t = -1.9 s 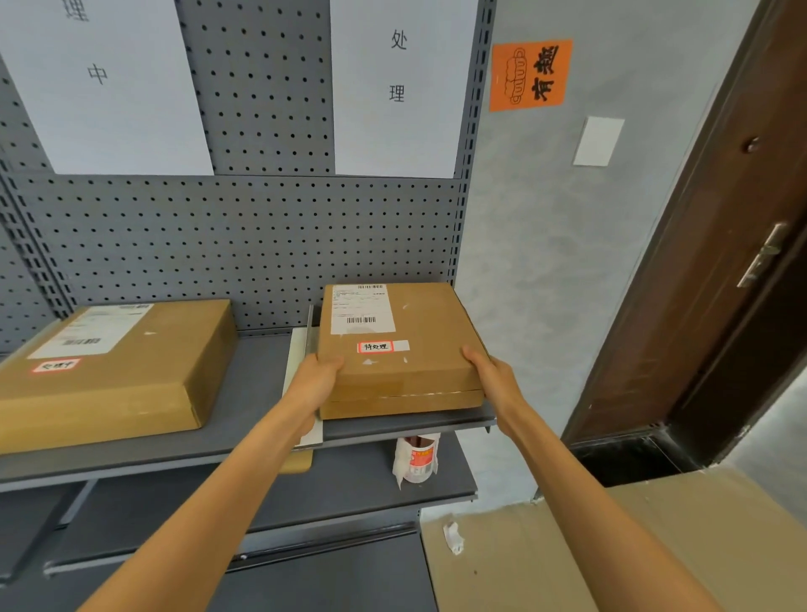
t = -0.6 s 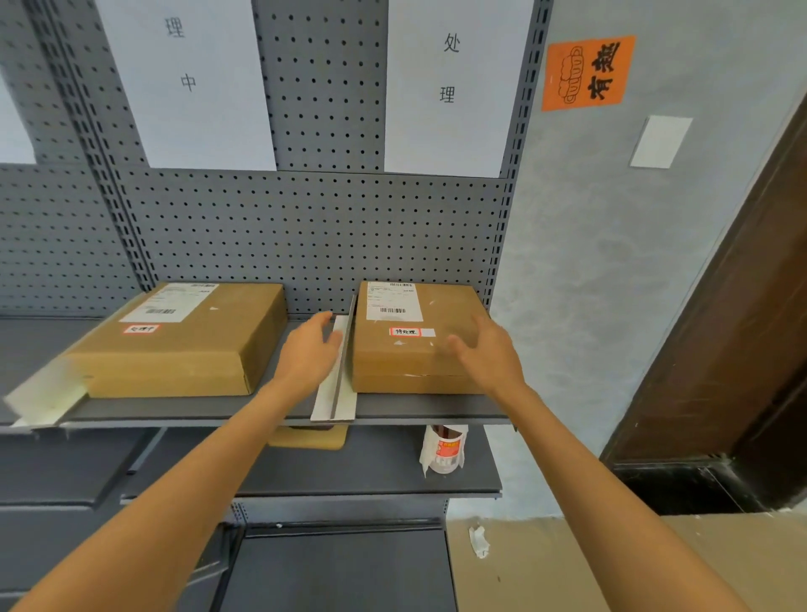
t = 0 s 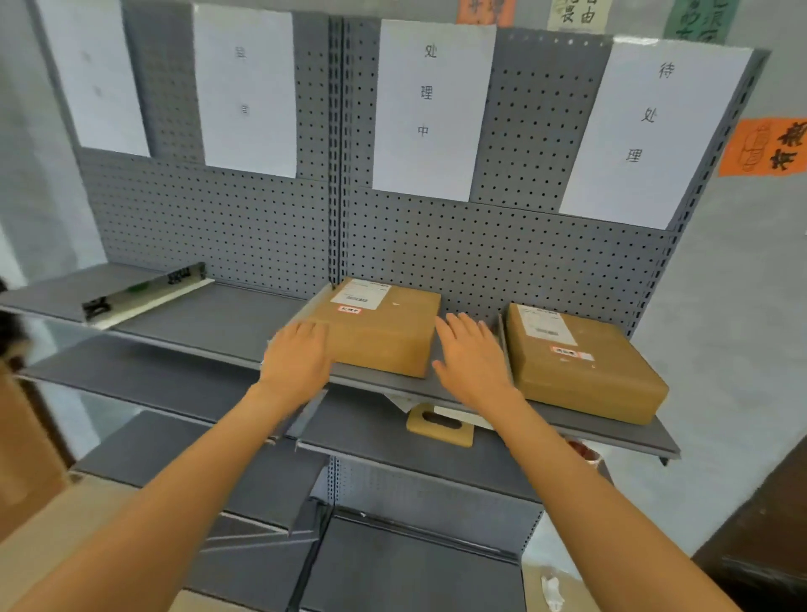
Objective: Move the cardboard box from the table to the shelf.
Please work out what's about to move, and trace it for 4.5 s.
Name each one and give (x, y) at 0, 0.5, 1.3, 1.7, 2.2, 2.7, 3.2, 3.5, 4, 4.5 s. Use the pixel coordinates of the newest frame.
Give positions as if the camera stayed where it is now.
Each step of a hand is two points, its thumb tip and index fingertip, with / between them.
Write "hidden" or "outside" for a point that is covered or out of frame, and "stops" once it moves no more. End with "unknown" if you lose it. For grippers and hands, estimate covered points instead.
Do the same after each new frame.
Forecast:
left hand: (321, 365)/(315, 347) outside outside outside outside outside outside outside outside outside
right hand: (433, 355)/(440, 312) (120, 362)/(110, 311) outside outside outside outside outside outside outside outside

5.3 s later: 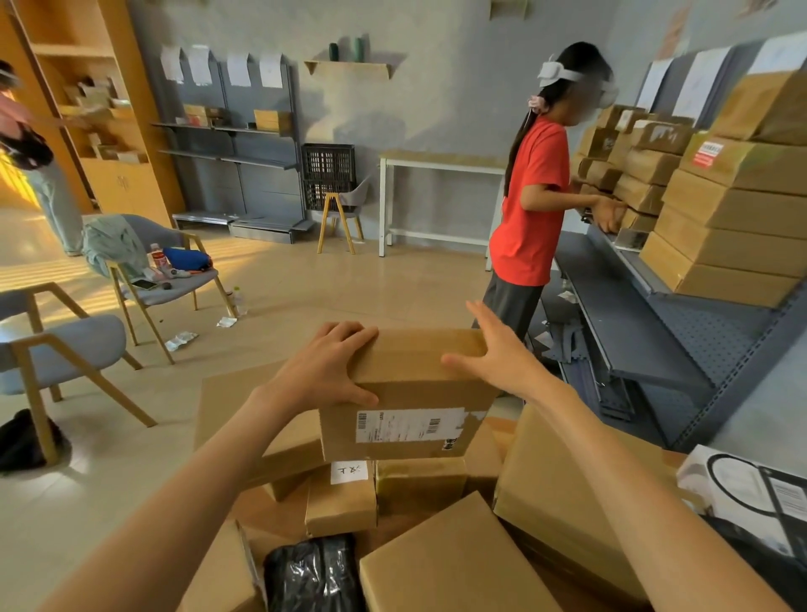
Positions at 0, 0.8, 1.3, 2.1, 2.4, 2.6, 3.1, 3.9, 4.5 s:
cardboard box with red seal and torn label: (406, 391) (427, 346) (496, 307) (731, 499) hidden hidden hidden hidden hidden
left hand: (382, 394)/(379, 317) (380, 327)/(331, 269) (440, 338)/(421, 317) (529, 465)/(566, 422) outside unknown
right hand: (438, 353)/(465, 299) (477, 342)/(506, 308) (577, 330)/(572, 335) outside unknown

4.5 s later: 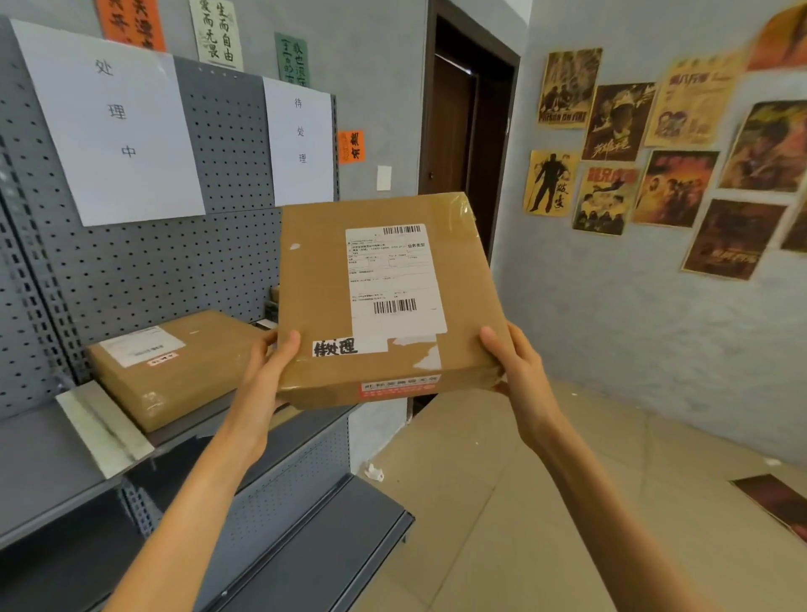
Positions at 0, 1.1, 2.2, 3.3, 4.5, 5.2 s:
cardboard box with red seal and torn label: (388, 300) (393, 269) (349, 261) (374, 255) hidden hidden
left hand: (297, 326)/(296, 324) (356, 282)/(350, 284) (313, 263)/(318, 268) (319, 324)/(293, 311) unknown
right hand: (484, 329)/(483, 311) (437, 266)/(430, 270) (378, 252)/(374, 261) (344, 300)/(330, 274) outside unknown

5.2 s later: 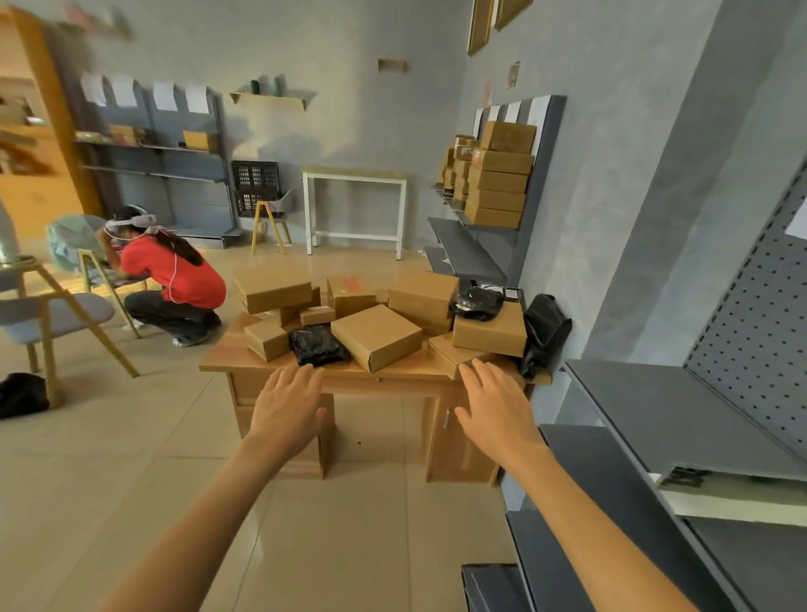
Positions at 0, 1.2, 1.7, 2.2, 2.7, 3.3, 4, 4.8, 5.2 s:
cardboard box with centered label and red-edged sticker: (422, 297) (422, 297) (422, 297) (424, 292) (425, 284) (427, 252) (444, 247) (453, 219) (477, 221)
left hand: (331, 404)/(327, 361) (371, 283)/(370, 267) (384, 283)/(384, 273) (393, 292)/(392, 288) (396, 276)/(395, 271) (400, 219)/(398, 230) (408, 217)/(404, 221) (424, 212)/(423, 213) (436, 207)/(448, 215)
right hand: (454, 400)/(462, 356) (438, 286)/(443, 269) (439, 290)/(445, 278) (439, 300)/(451, 291) (441, 284)/(453, 280) (448, 239)/(461, 236) (469, 231)/(488, 235) (479, 227)/(477, 235) (480, 226)/(496, 230)

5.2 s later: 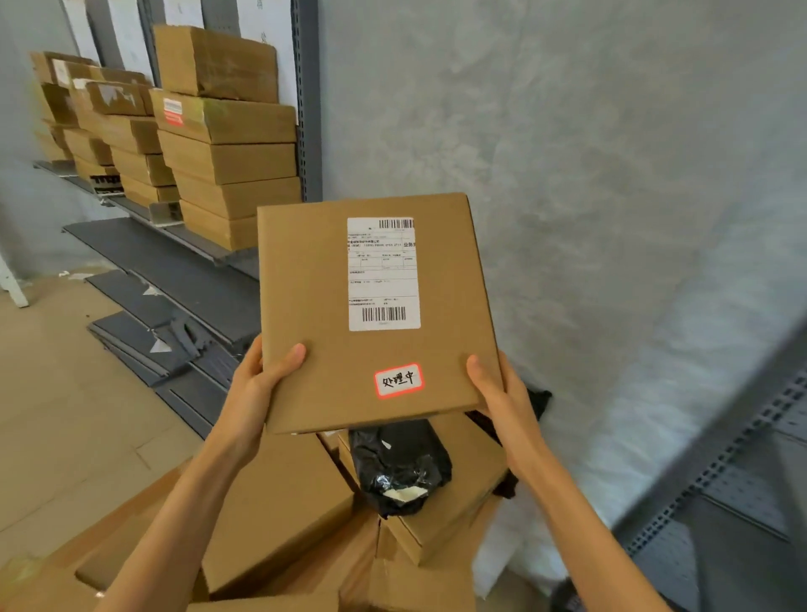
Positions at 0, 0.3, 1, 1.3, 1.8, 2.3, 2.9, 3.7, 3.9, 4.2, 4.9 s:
cardboard box with centered label and red-edged sticker: (376, 312) (489, 306) outside hidden hidden hidden hidden hidden hidden hidden hidden
left hand: (304, 355)/(298, 327) (408, 355)/(393, 310) outside unknown
right hand: (466, 359)/(471, 337) (586, 365)/(584, 356) unknown

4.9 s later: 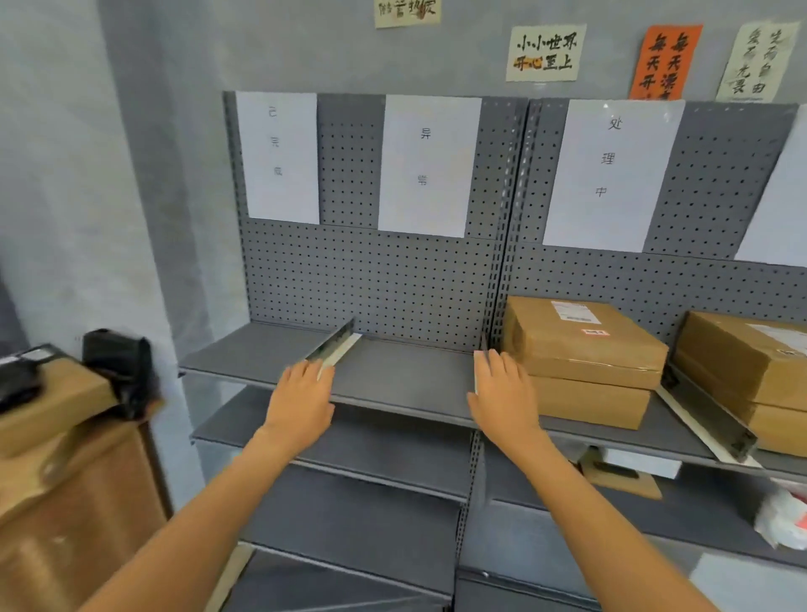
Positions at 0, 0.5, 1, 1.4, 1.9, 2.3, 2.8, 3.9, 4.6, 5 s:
left hand: (312, 442)/(313, 395) outside outside outside outside unknown
right hand: (475, 415)/(483, 371) (196, 482)/(198, 421) outside outside outside outside outside outside outside outside

